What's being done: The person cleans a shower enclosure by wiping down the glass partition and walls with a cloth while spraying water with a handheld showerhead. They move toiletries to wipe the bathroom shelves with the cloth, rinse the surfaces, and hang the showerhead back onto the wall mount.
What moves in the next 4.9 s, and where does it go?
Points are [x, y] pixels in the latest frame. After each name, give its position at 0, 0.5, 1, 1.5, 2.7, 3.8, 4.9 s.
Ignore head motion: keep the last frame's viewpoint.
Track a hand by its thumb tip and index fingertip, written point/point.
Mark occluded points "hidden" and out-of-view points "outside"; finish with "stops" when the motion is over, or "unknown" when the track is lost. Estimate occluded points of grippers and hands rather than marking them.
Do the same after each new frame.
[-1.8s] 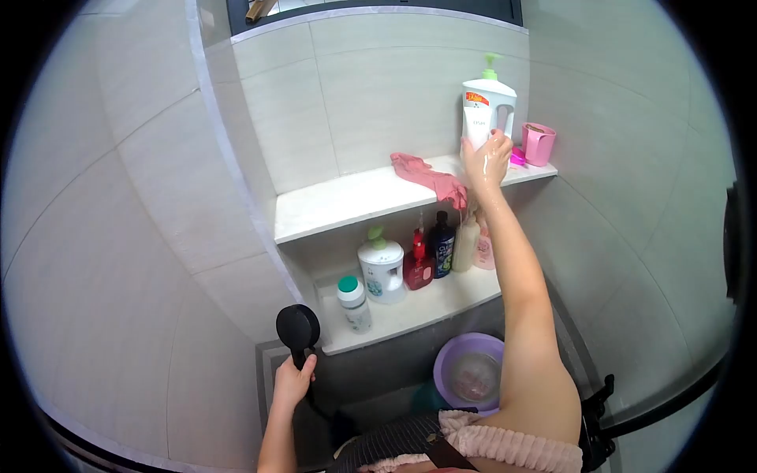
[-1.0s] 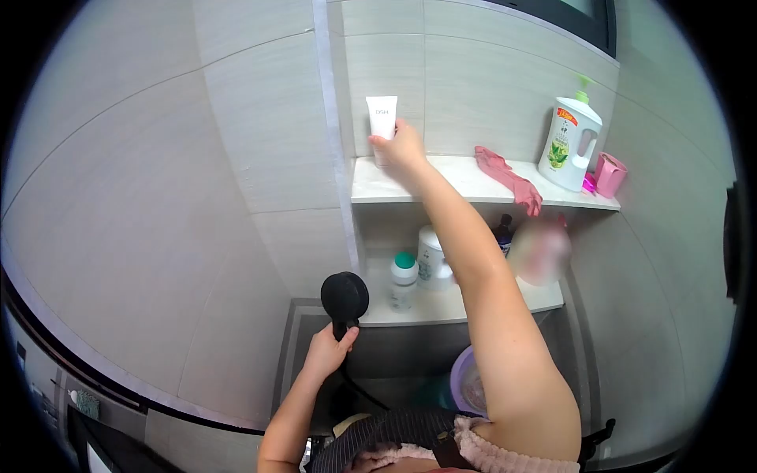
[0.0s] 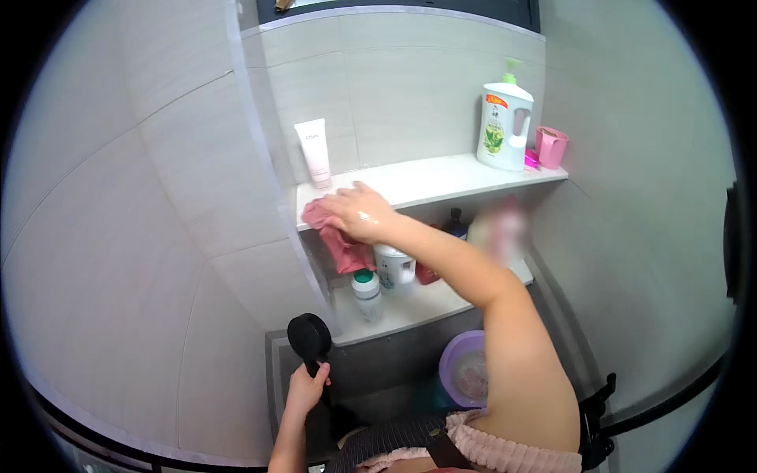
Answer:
black handheld showerhead: [309, 341] [306, 347] [312, 342] [316, 335] [335, 328] [386, 305] [381, 308]
pink cleaning cloth: [337, 236] [457, 169] [382, 190] [427, 175] stops
small magenta brush: [531, 158] [531, 158] [531, 158] [531, 158] [531, 158] [510, 123] hidden
pink plastic cup with handle: [551, 148] [551, 148] [551, 148] [551, 148] [551, 148] [551, 148] [495, 117]
left hand: [326, 363]/[323, 371] [322, 369]/[321, 377] [329, 366]/[327, 373] [331, 358]/[328, 365] [354, 352]/[351, 357] [401, 329]/[396, 335] [397, 332]/[393, 338]
right hand: [329, 222]/[324, 204] [461, 161]/[456, 160] [379, 176]/[375, 172] [532, 125]/[552, 120] [422, 139]/[432, 121] [510, 130]/[507, 120] [506, 110]/[508, 114]

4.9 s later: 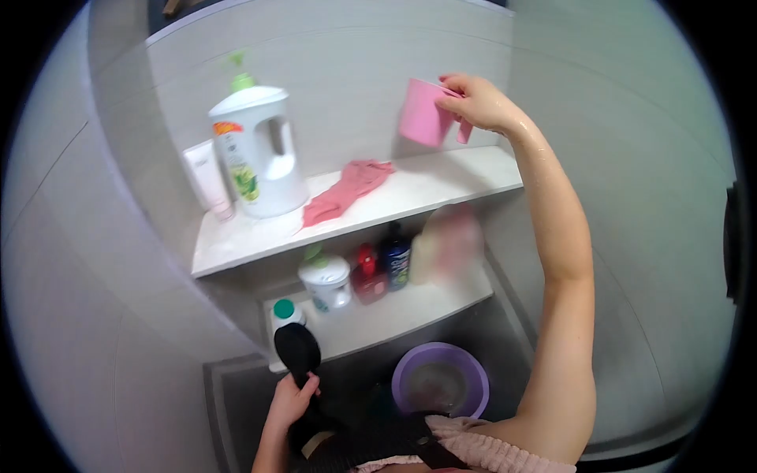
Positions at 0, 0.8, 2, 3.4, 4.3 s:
black handheld showerhead: [297, 351] [288, 320] [404, 129] [385, 125] [384, 124]
pink cleaning cloth: [347, 190] [379, 173] [491, 159] [446, 111] [465, 167]
pink plastic cup with handle: [427, 114] [206, 221] stops
left hand: [315, 379]/[313, 382] [304, 354]/[308, 353] [418, 165]/[406, 199] [403, 157]/[393, 189] [401, 159]/[392, 189]
right hand: [442, 103]/[447, 107] [305, 186]/[333, 168] [456, 164]/[472, 164] [444, 108]/[443, 110] [466, 166]/[463, 168]

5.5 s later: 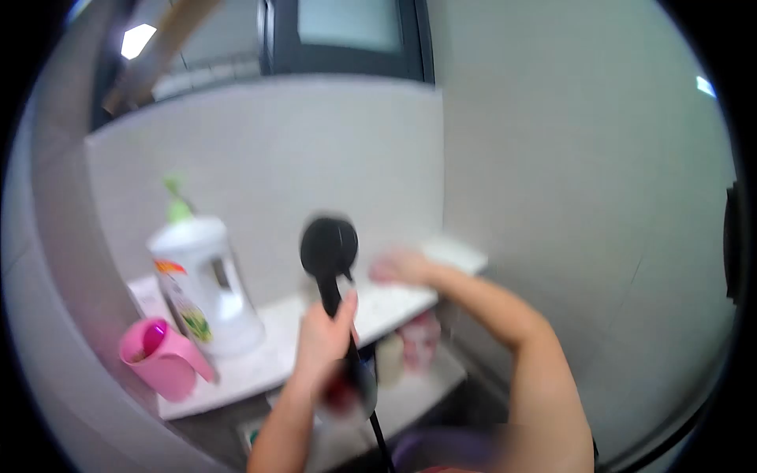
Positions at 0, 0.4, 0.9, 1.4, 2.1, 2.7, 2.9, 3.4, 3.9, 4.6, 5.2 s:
black handheld showerhead: [329, 255] [312, 262] [335, 261] [337, 258] [335, 259] [332, 259] [334, 259] [329, 260] [336, 260] [330, 259] [324, 259]
pink cleaning cloth: [382, 271] [371, 293] [439, 253] [440, 269] [425, 258] [418, 262] [437, 273] [415, 263] [443, 271] [439, 256] [436, 245]
right hand: [377, 278]/[377, 267] [369, 294]/[369, 293] [433, 259]/[438, 253] [437, 273]/[441, 271] [413, 258]/[418, 257] [416, 273]/[412, 268] [436, 287]/[431, 284] [413, 276]/[412, 272] [432, 279]/[436, 276] [325, 298]/[317, 292] [432, 247]/[430, 244]

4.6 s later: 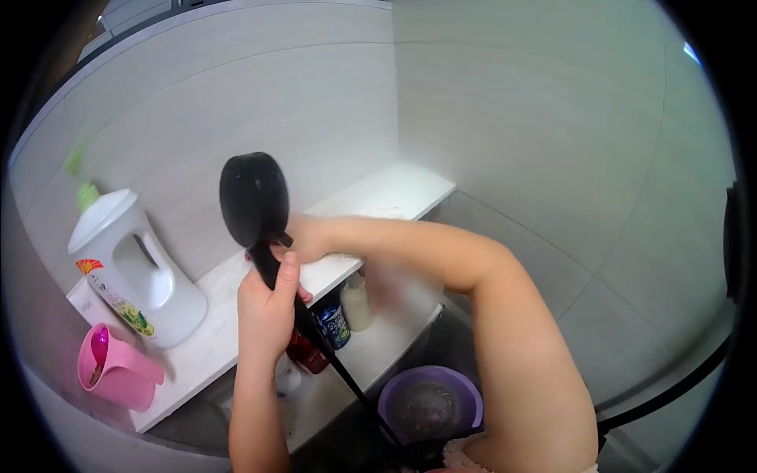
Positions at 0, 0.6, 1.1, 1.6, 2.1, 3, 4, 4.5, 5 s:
black handheld showerhead: [254, 208] [248, 209] [274, 217] [309, 442] outside outside outside outside outside
pink cleaning cloth: [396, 181] [392, 168] [336, 247] [401, 322] [375, 342] hidden [396, 392] [240, 284] [250, 428]
white bottle with teal cap: hidden hidden hidden [262, 426] [262, 426] [250, 425] [356, 315] [196, 218] [226, 265]
left hand: [288, 249]/[294, 276] [286, 249]/[292, 278] [316, 269]/[305, 291] [333, 455]/[325, 455] outside outside outside outside outside
right hand: [266, 249]/[258, 242] [387, 171]/[385, 167] [338, 260]/[330, 259] [384, 336]/[389, 322] [372, 362]/[365, 348] [265, 443]/[261, 411] [358, 388]/[343, 340] [214, 274]/[232, 239] [261, 434]/[252, 426]

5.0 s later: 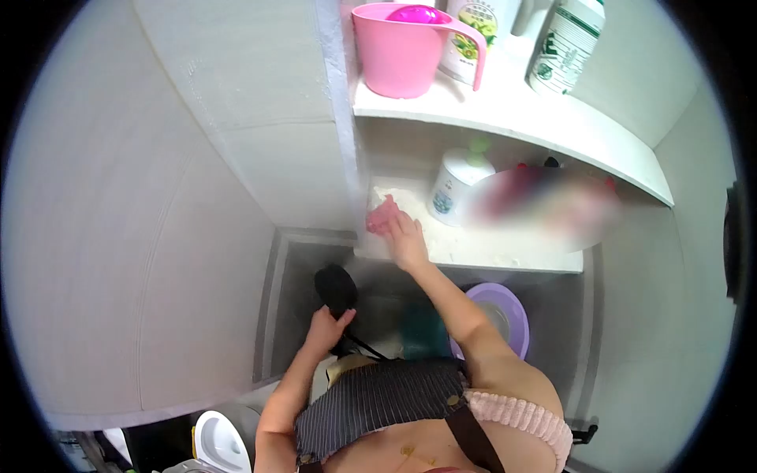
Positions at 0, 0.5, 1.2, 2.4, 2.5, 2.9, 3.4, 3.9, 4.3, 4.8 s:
black handheld showerhead: [336, 291] [333, 281] [373, 274] [416, 278] [425, 276] [484, 249] [442, 262] [444, 275] [453, 291] [460, 293]
pink cleaning cloth: [382, 216] [381, 226] [528, 239] [564, 241] [564, 241] [564, 241] [564, 241] [564, 241] [560, 224] [569, 217]
pink pump bottle: [588, 210] [588, 210] [588, 210] [562, 199] [553, 194] [541, 193] stops
cream pump bottle: [547, 205] [547, 205] [547, 205] [518, 208] [507, 216] [502, 213] [521, 230] [501, 208] stops
dark blue pump bottle: [535, 193] [535, 193] [535, 193] [535, 193] [518, 177] [506, 172] stops
red pump bottle: [503, 194] [503, 194] [503, 194] [503, 194] [487, 204] [475, 207] stops
left hand: [353, 310]/[342, 310] [347, 300]/[338, 301] [389, 296]/[384, 297] [431, 304]/[421, 300] [439, 301]/[431, 299] [494, 270]/[488, 256] [456, 283]/[451, 276] [456, 297]/[445, 291] [461, 312]/[457, 305] [468, 315]/[468, 305]
right hand: [392, 227]/[394, 215] [382, 239]/[380, 225] [529, 240]/[535, 230] [536, 218]/[552, 206] [526, 214]/[545, 206] [515, 242]/[537, 228] [500, 252]/[522, 228] [486, 234]/[511, 218] [555, 220]/[557, 216] [567, 214]/[566, 211]

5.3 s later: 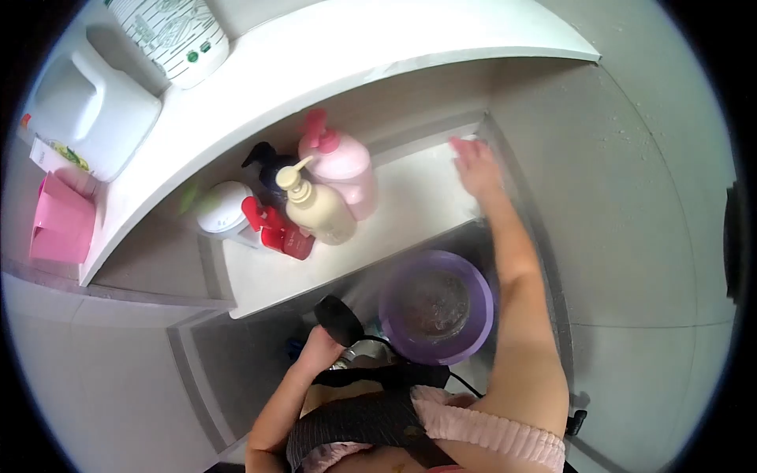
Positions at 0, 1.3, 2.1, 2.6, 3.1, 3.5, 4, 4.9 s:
black handheld showerhead: [338, 320] [234, 349] [236, 340] [244, 326] [243, 309] [248, 305] [218, 309] [208, 311]
pink cleaning cloth: [462, 148] [237, 274] [252, 239] [276, 221] [284, 225] [288, 229] [263, 210] [223, 241]
pink pump bottle: [341, 169] [341, 169] [344, 153] [394, 149] [400, 145] [410, 147] [419, 138] [419, 138]
cream pump bottle: [318, 208] [318, 208] [339, 220] [377, 210] [392, 204] [400, 208] stops
dark blue pump bottle: [272, 171] [272, 171] [290, 166] [337, 148] [343, 143] [355, 143] [359, 131] [359, 131]
red pump bottle: [279, 232] [279, 232] [298, 225] [335, 207] [344, 194] [353, 195] stops
white pump bottle with blue label: [229, 213] [229, 213] [262, 197] [295, 180] [300, 177] [307, 175] [331, 168] [331, 168]
left hand: [356, 340]/[354, 327] [258, 361]/[255, 354] [257, 353]/[256, 346] [260, 340]/[259, 335] [255, 327]/[256, 322] [262, 322]/[262, 317] [232, 322]/[233, 316] [219, 325]/[221, 323]
right hand: [458, 156]/[460, 136] [241, 290]/[233, 275] [263, 249]/[261, 239] [283, 229]/[282, 221] [292, 233]/[288, 225] [298, 239]/[290, 227] [248, 220]/[258, 200] [217, 250]/[214, 239]

